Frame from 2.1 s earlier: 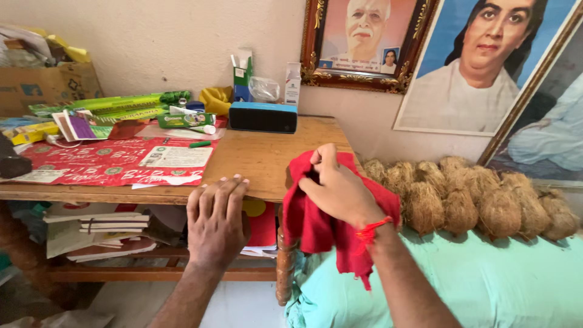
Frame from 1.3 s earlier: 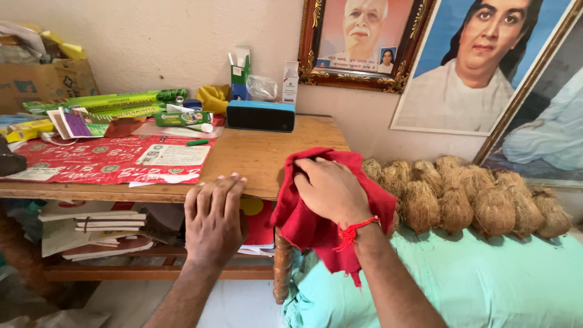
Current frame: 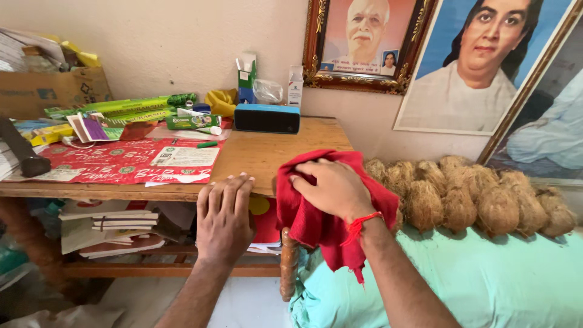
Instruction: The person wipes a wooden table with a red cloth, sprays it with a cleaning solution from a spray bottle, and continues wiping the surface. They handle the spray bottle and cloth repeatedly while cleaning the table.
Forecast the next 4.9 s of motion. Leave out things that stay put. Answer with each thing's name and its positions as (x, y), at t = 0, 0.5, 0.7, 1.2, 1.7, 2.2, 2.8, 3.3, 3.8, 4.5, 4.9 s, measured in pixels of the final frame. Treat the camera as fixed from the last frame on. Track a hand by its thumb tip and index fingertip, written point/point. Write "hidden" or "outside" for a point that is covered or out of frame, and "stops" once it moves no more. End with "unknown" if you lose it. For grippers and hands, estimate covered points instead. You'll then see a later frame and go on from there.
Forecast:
red cloth: (333, 204) (332, 205) (330, 205) (330, 205) (330, 205) (346, 260) (330, 238) (316, 229) (319, 226) (314, 226) (313, 225)
left hand: (242, 208)/(248, 178) (237, 213)/(247, 179) (236, 213)/(246, 180) (235, 212)/(244, 183) (223, 207)/(245, 183) (184, 289)/(241, 236) (224, 265)/(244, 222) (217, 236)/(237, 196) (242, 218)/(240, 184) (235, 220)/(236, 184) (237, 221)/(236, 184)
right hand: (296, 179)/(298, 170) (295, 178)/(301, 171) (293, 180)/(299, 174) (293, 178)/(296, 169) (296, 179)/(292, 170) (322, 229)/(308, 212) (296, 252)/(307, 204) (285, 219)/(299, 188) (285, 207)/(295, 185) (283, 213)/(282, 198) (283, 204)/(288, 191)

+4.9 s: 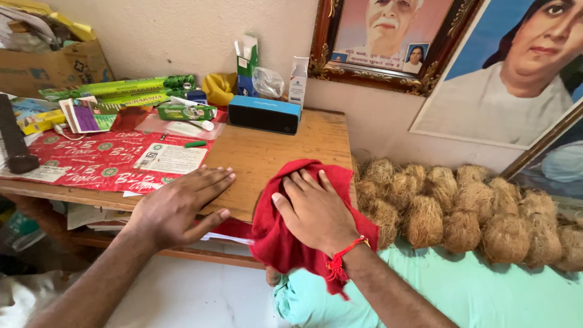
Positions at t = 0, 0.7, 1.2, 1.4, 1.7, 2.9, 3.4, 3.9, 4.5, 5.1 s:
left hand: (226, 214)/(230, 171) (226, 218)/(229, 176) (224, 218)/(227, 176) (225, 219)/(226, 176) (224, 219)/(226, 177) (226, 217)/(228, 176) (227, 217)/(230, 179) (226, 216)/(231, 177) (228, 217)/(230, 186) (234, 216)/(235, 189)
right hand: (278, 198)/(287, 180) (285, 202)/(285, 185) (283, 202)/(285, 185) (278, 210)/(273, 192) (279, 204)/(278, 186) (276, 205)/(281, 184) (273, 207)/(273, 185) (276, 202)/(277, 182) (277, 213)/(266, 195) (278, 211)/(272, 189)

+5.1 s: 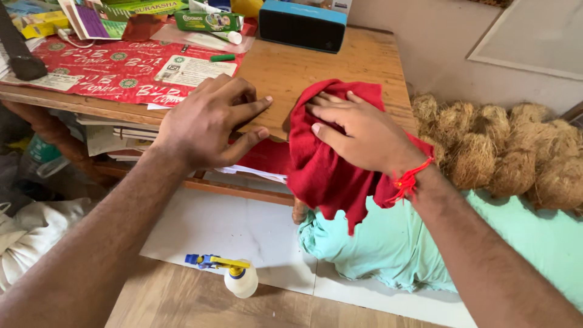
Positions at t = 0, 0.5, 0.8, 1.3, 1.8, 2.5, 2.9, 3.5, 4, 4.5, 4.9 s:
red cloth: (344, 150) (343, 148) (348, 144) (346, 147) (337, 152) (330, 152) (346, 153) (348, 150) stops
white spray bottle with yellow and blue trigger: (240, 275) (240, 275) (240, 275) (236, 274) (243, 274) (222, 187) (196, 89) outside outside outside outside
left hand: (267, 132)/(267, 101) (262, 137)/(266, 106) (239, 257)/(238, 221) (217, 273)/(227, 259) (243, 271)/(246, 252) (194, 163)/(187, 136) (134, 19)/outside outside outside (247, 42)/outside (252, 64)/outside
right hand: (318, 131)/(309, 106) (311, 163)/(313, 104) (321, 151)/(310, 104) (318, 151)/(309, 102) (299, 132)/(320, 95) (305, 126)/(318, 98) (326, 124)/(326, 97) (329, 122)/(332, 95) (329, 121)/(335, 93) (327, 121)/(331, 93) (327, 125)/(323, 100)

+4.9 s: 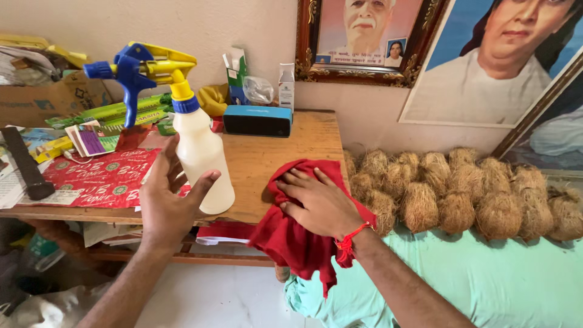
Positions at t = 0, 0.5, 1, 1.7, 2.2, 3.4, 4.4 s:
red cloth: (307, 220) (311, 224) (311, 207) (306, 210) (307, 204) (298, 203) (292, 127)
white spray bottle with yellow and blue trigger: (197, 144) (197, 144) (194, 126) (191, 138) (195, 131) (208, 165) (270, 142)
left hand: (216, 175)/(179, 135) (216, 179)/(175, 140) (215, 168)/(176, 131) (209, 181)/(175, 145) (217, 173)/(179, 138) (235, 210)/(205, 172) (284, 254)/(265, 196)
right hand: (285, 204)/(281, 182) (286, 213)/(276, 196) (289, 218)/(286, 191) (264, 213)/(286, 187) (258, 226)/(285, 188) (291, 189)/(288, 175) (247, 162)/(254, 158)

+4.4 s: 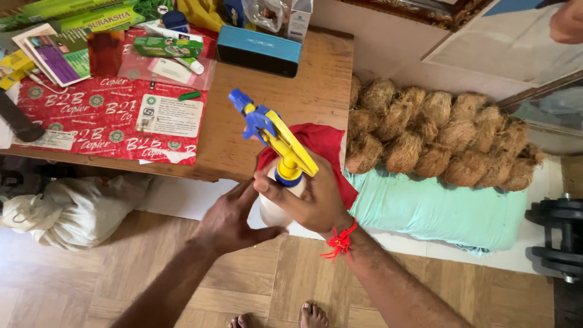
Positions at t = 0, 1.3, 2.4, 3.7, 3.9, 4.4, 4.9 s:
white spray bottle with yellow and blue trigger: (284, 184) (346, 248) (338, 248) (335, 208) (318, 169) (252, 104) (237, 98)
left hand: (280, 233)/(270, 177) (260, 190)/(272, 144) (267, 182)/(270, 141) (261, 177)/(258, 162) (263, 183)/(264, 162) stops
right hand: (260, 188)/(266, 170) (339, 226)/(328, 190) (313, 200)/(311, 206) (334, 184)/(329, 163) (324, 136)/(333, 117) (249, 93)/(284, 48) (226, 100)/(287, 34)

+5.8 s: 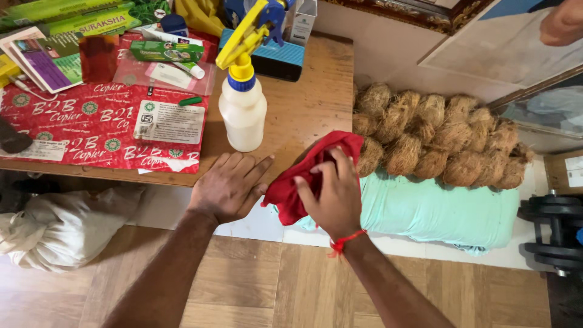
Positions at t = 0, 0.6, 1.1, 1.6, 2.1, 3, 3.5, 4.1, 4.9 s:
red cloth: (310, 176) (323, 177) (327, 172) (323, 175) (318, 176) (308, 182) (312, 174) (310, 163) (315, 174)
left hand: (265, 187)/(270, 157) (266, 194)/(263, 163) (265, 182)/(229, 149) (263, 185)/(229, 150) (260, 187)/(230, 151) stops
right hand: (301, 180)/(314, 164) (299, 187)/(307, 153) (301, 174)/(316, 143) (293, 177)/(315, 144) (298, 181)/(318, 147) (297, 164)/(329, 135) (259, 203)/(272, 161) (293, 137)/(321, 109) (264, 213)/(286, 168)

